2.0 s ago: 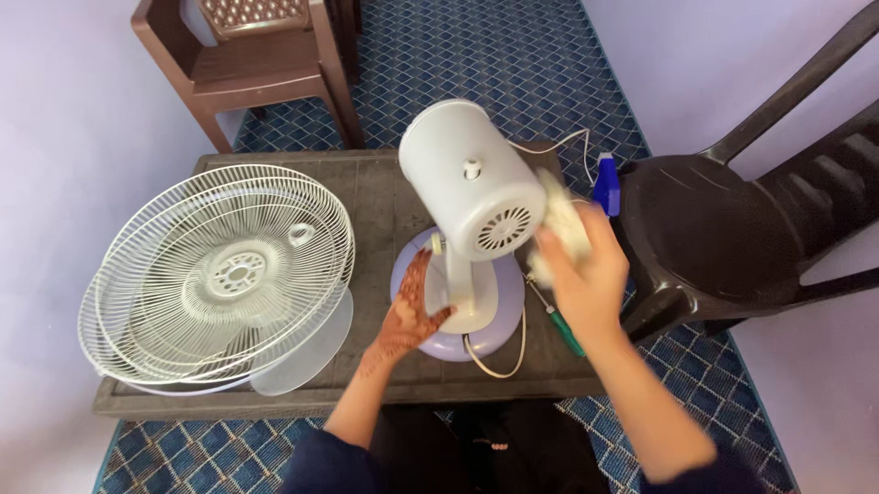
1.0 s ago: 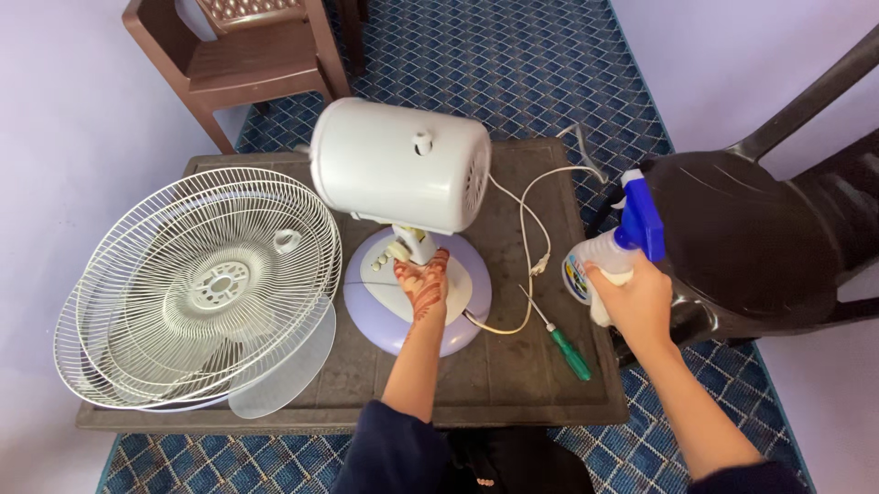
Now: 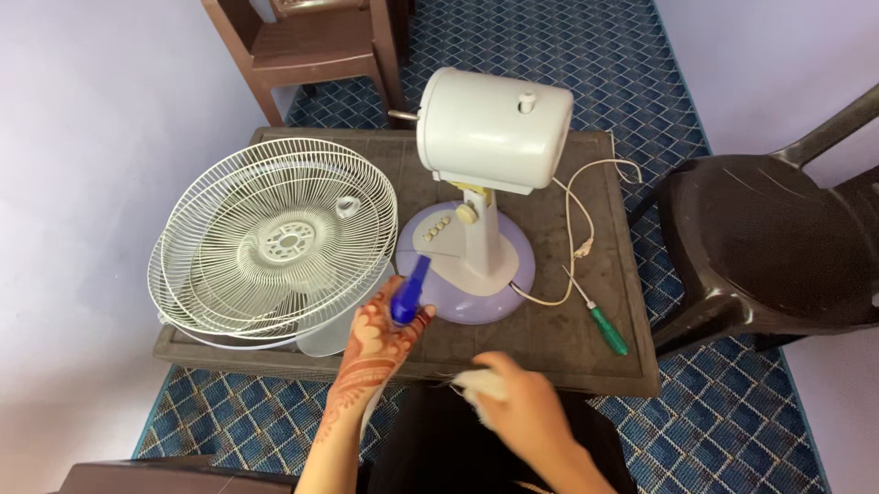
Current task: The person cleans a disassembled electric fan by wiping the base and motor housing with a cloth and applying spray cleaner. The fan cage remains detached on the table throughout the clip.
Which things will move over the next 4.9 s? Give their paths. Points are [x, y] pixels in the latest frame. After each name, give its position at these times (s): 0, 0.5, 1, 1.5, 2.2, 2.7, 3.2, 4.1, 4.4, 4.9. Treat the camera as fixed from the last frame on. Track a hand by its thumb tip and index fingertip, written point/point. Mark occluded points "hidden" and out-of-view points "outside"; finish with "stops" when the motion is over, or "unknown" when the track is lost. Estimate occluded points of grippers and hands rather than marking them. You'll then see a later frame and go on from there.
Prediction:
spray bottle with blue trigger: [391, 333] [395, 332] [382, 316] [394, 287] [393, 292] [390, 287] [389, 292] [397, 275] [397, 272] [400, 268]
cream cleaning cloth: [481, 388] [529, 360] [461, 296] [474, 283] [489, 297] [421, 278] [513, 283] [514, 276] [492, 224] [506, 210]
left hand: [429, 313]/[410, 286] [431, 314]/[415, 301] [395, 295]/[390, 276] [382, 264]/[396, 255] [413, 279]/[406, 258] [405, 278]/[398, 261] [409, 279]/[403, 263] [385, 246]/[398, 245] [414, 258]/[410, 240] [414, 250]/[411, 233]
right hand: [478, 392]/[478, 362] [527, 350]/[541, 335] [457, 341]/[457, 299] [460, 332]/[469, 280] [496, 335]/[480, 294] [422, 310]/[412, 278] [520, 314]/[499, 288] [521, 288]/[512, 267] [482, 249]/[511, 224] [480, 268]/[501, 226]

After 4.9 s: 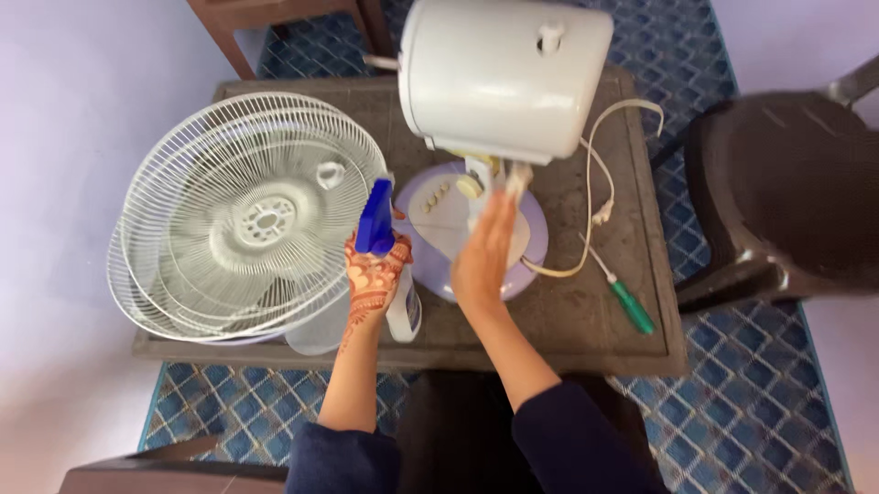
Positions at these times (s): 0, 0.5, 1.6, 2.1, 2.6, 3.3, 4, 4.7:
spray bottle with blue trigger: [390, 263] [390, 261] [372, 287] [381, 271] [360, 287] [396, 290] [400, 288] [430, 356]
cream cleaning cloth: [511, 185] [498, 229] [447, 262] [503, 268] [458, 249] [415, 237] [508, 267] [577, 275]
left hand: [405, 239]/[401, 219] [405, 232]/[401, 210] [374, 252]/[368, 236] [385, 225]/[379, 209] [352, 260]/[336, 244] [370, 255]/[381, 243] [418, 268]/[411, 247] [504, 322]/[492, 273]
right hand: [482, 254]/[505, 205] [479, 246]/[515, 214] [451, 295]/[442, 267] [502, 303]/[484, 270] [458, 286]/[446, 254] [423, 267]/[415, 236] [497, 296]/[487, 261] [581, 284]/[585, 264]

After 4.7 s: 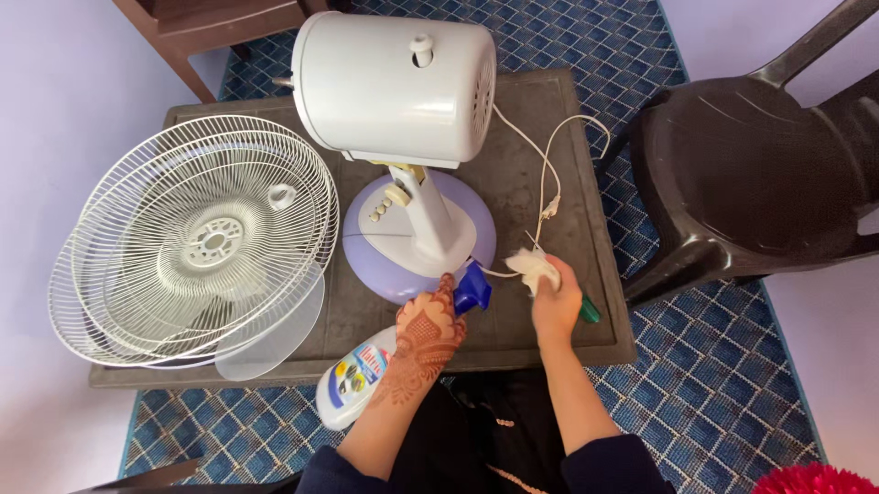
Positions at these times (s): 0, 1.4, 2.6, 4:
spray bottle with blue trigger: [386, 357] [332, 295] stops
cream cleaning cloth: [533, 269] [462, 250] [468, 205] [384, 227]
left hand: [460, 319]/[446, 272] [341, 268]/[332, 262] [351, 273]/[331, 250] [356, 276]/[342, 260]
right hand: [537, 278]/[540, 257] [454, 266]/[453, 256] [474, 237]/[461, 208] [376, 264]/[370, 234]

